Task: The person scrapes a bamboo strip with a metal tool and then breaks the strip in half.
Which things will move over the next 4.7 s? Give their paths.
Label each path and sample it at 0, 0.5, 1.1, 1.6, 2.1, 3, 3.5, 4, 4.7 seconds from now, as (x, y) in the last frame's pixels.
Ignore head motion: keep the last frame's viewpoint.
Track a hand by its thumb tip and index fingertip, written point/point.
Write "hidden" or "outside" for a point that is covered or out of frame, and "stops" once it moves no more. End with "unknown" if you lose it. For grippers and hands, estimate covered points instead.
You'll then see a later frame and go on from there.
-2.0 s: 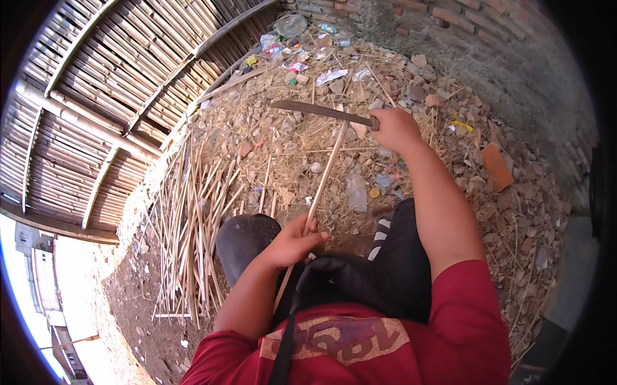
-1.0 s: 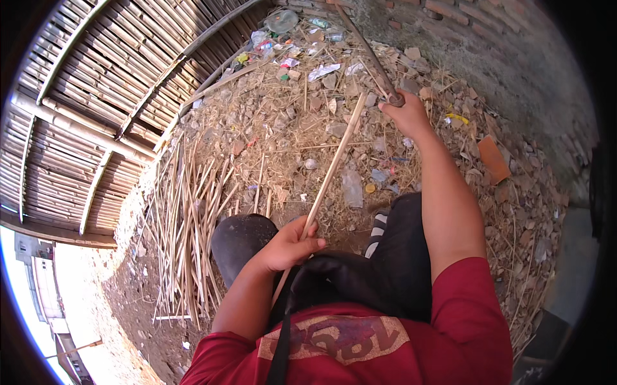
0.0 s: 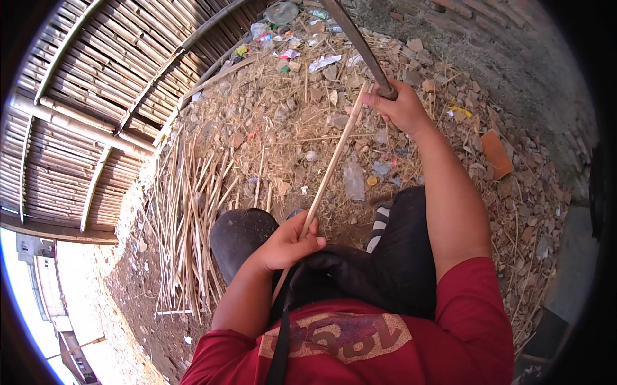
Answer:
metal machete: (359, 44) (298, 109) (292, 130) (300, 118) (282, 159) (307, 103) (321, 76) (364, 49) (279, 171)
long thin bamboo strip: (323, 185) (305, 187) (296, 190) (299, 187) (298, 191) (302, 192) (304, 195) (311, 208) (292, 187)
left hand: (324, 241)/(313, 231) (316, 225)/(305, 221) (316, 217)/(300, 213) (319, 218)/(301, 215) (316, 219)/(300, 217) (319, 222)/(305, 218) (319, 220)/(307, 215) (295, 253)/(302, 257) (291, 209)/(298, 222)
right hand: (361, 97)/(377, 102) (351, 135)/(360, 125) (341, 150)/(343, 141) (346, 143)/(344, 128) (342, 158)/(337, 147) (357, 136)/(354, 125) (327, 127)/(334, 127) (353, 101)/(350, 100) (334, 175)/(335, 159)

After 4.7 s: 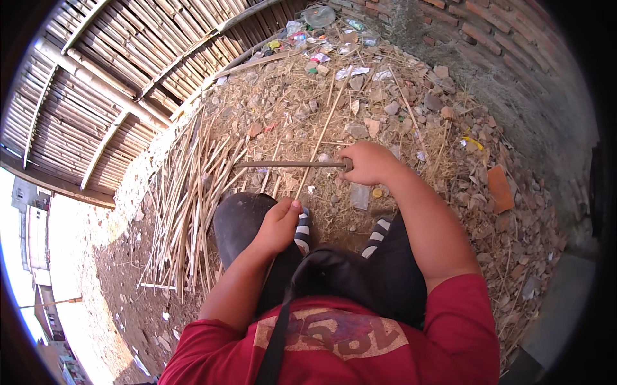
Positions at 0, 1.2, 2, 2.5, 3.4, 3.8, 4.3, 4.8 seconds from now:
metal machete: (293, 164) (273, 179) (283, 166) (278, 192) (317, 116) (333, 110) (363, 86) (388, 74)
long thin bamboo strip: (303, 181) (300, 188) (307, 187) (304, 187) (303, 194) (307, 192) (308, 189) (325, 191)
left hand: (298, 202)/(302, 215) (298, 202)/(302, 214) (303, 201)/(305, 212) (299, 203)/(300, 215) (300, 207)/(303, 220) (302, 208)/(304, 221) (300, 208)/(306, 219) (313, 225)/(316, 233)
right hand: (344, 177)/(347, 163) (329, 188)/(328, 180) (339, 180)/(338, 172) (336, 185)/(334, 177) (355, 156)/(354, 144) (360, 149)/(361, 140) (367, 129)/(371, 130) (366, 111)/(373, 114)

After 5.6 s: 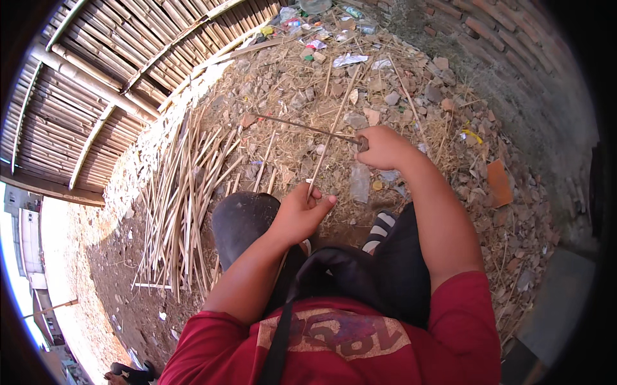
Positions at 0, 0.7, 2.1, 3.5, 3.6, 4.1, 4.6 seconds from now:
metal machete: (310, 128) (296, 151) (294, 155) (350, 87) (313, 124) (308, 150) (332, 104)
left hand: (333, 199)/(318, 200) (335, 201)/(316, 201) (331, 207)/(317, 204) (334, 208)/(321, 206) (334, 206)/(321, 204) (334, 209)/(319, 205) (335, 213)/(321, 209)
right hand: (357, 159)/(360, 150) (351, 168)/(348, 157) (356, 165)/(353, 155) (384, 130)/(383, 118) (372, 145)/(367, 132) (369, 160)/(364, 149) (373, 146)/(373, 138)

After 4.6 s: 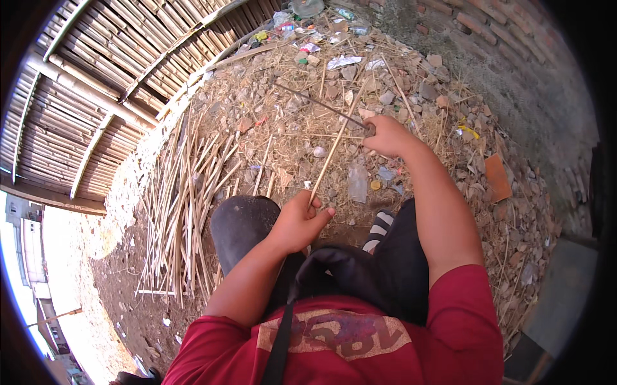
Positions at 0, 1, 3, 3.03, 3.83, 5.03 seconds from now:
metal machete: (324, 105) (296, 139) (321, 104) (326, 99) (355, 75) (282, 167)
long thin bamboo strip: (319, 181) (316, 178) (319, 177) (320, 176) (328, 177) (308, 169)
left hand: (332, 212)/(318, 209) (328, 201)/(318, 209) (329, 205)/(318, 207) (328, 204)/(318, 206) (322, 201)/(323, 210) (310, 186)/(314, 197)
right hand: (367, 144)/(367, 137) (354, 161)/(352, 149) (369, 140)/(368, 133) (369, 139)/(367, 132) (384, 119)/(390, 108) (345, 167)/(348, 154)

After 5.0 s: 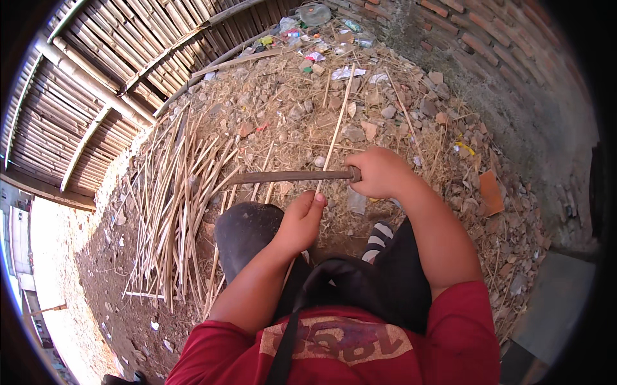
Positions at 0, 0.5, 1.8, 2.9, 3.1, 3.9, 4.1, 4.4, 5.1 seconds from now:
metal machete: (294, 175) (322, 125) (319, 146) (288, 186) (299, 169) (297, 182) (322, 135) (333, 125) (359, 97)
long thin bamboo strip: (321, 179) (323, 182) (326, 184) (324, 179) (323, 180) (329, 185) (334, 183) (335, 183) (339, 185)
left hand: (323, 196)/(325, 207) (323, 199)/(320, 209) (326, 202)/(320, 209) (321, 197)/(324, 206) (322, 195)/(325, 203) (325, 201)/(327, 208) (331, 203)/(327, 211) (330, 206)/(328, 213) (333, 208)/(332, 213)
right hand: (357, 179)/(360, 167) (362, 167)/(361, 154) (364, 180)/(360, 171) (352, 190)/(351, 181) (356, 184)/(356, 176) (362, 181)/(359, 171) (370, 173)/(370, 162) (377, 170)/(377, 158) (393, 149)/(390, 137)

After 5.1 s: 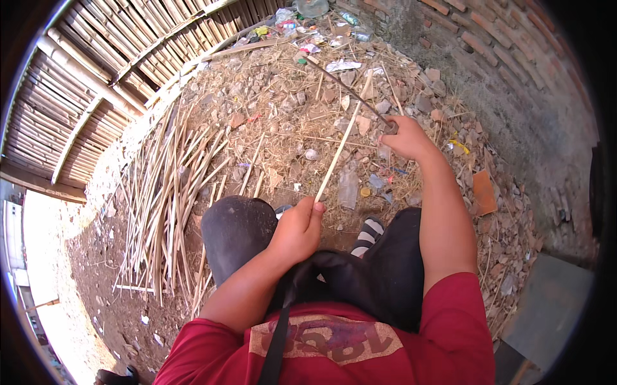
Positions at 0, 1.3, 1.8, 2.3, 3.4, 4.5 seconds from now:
metal machete: (349, 90) (307, 148) (327, 120) (316, 131) (307, 144) (348, 97)
right hand: (382, 144)/(380, 132) (364, 166)/(360, 148) (370, 158)/(369, 146) (367, 157)/(363, 141) (359, 161)/(357, 146) (373, 150)/(373, 139)

